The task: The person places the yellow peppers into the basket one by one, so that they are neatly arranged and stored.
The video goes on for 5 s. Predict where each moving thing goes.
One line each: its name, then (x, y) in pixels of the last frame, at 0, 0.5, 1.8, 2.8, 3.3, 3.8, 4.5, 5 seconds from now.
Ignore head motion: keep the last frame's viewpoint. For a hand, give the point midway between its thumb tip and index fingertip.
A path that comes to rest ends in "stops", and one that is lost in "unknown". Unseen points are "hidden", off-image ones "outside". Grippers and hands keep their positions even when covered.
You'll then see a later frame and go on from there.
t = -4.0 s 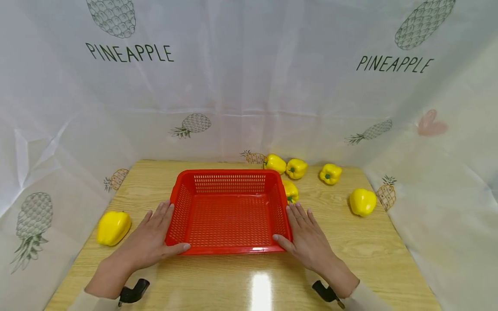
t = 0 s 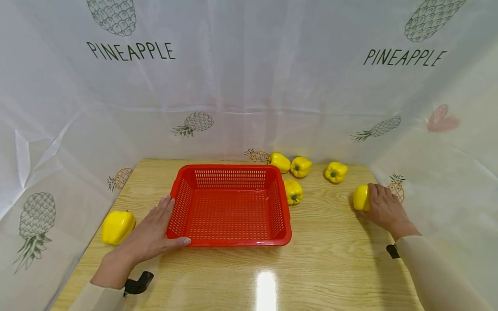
yellow bell pepper: (364, 198) (358, 192) (319, 176) (236, 165) (212, 180) (206, 191) (205, 195) (205, 195)
right hand: (369, 202) (363, 195) (322, 179) (237, 167) (212, 182) (206, 194) (205, 198) (204, 199)

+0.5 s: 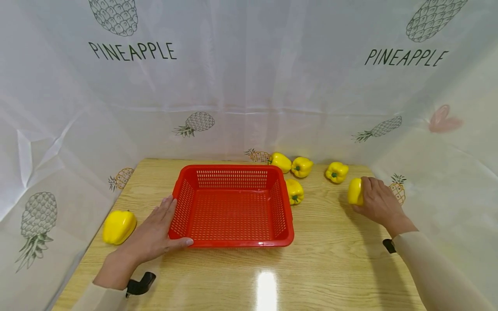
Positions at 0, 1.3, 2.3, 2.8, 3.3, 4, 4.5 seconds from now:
yellow bell pepper: (360, 192) (320, 176) (238, 165) (213, 179) (207, 191) (206, 195) (206, 195)
right hand: (364, 196) (323, 179) (238, 167) (213, 182) (207, 194) (205, 198) (204, 199)

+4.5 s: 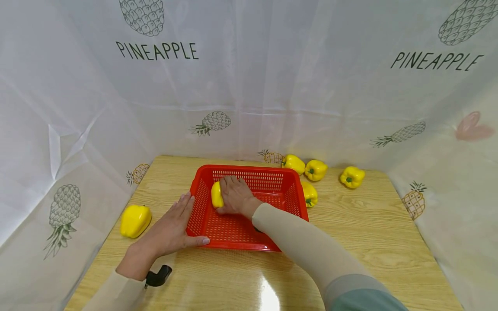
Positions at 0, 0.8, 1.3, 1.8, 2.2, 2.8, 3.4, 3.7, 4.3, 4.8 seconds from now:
right hand: (219, 198) (219, 198) (218, 197) (223, 189) (247, 177) (315, 179) (313, 190) (310, 189) (312, 192) (323, 196)

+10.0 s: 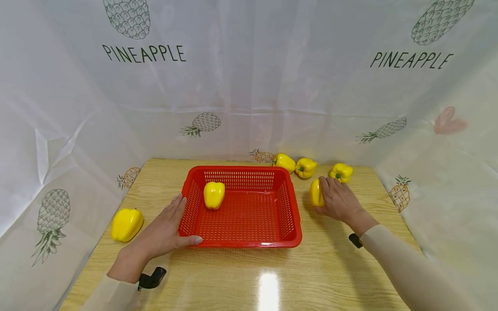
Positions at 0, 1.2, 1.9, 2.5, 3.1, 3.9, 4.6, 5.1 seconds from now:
yellow bell pepper: (320, 193) (309, 177) (265, 166) (242, 180) (240, 193) stops
right hand: (322, 196) (311, 180) (265, 167) (240, 182) (239, 197) stops

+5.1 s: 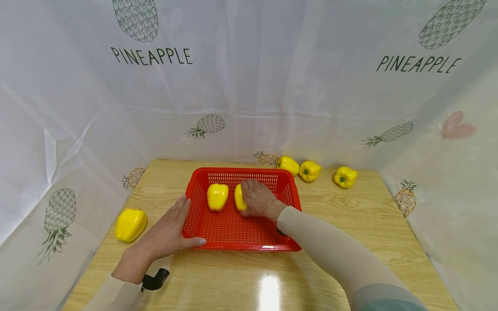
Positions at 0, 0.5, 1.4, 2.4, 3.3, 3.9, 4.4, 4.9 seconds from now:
right hand: (241, 200) (242, 201) (248, 193) (295, 170) (306, 173) (293, 167) (286, 166) (287, 167)

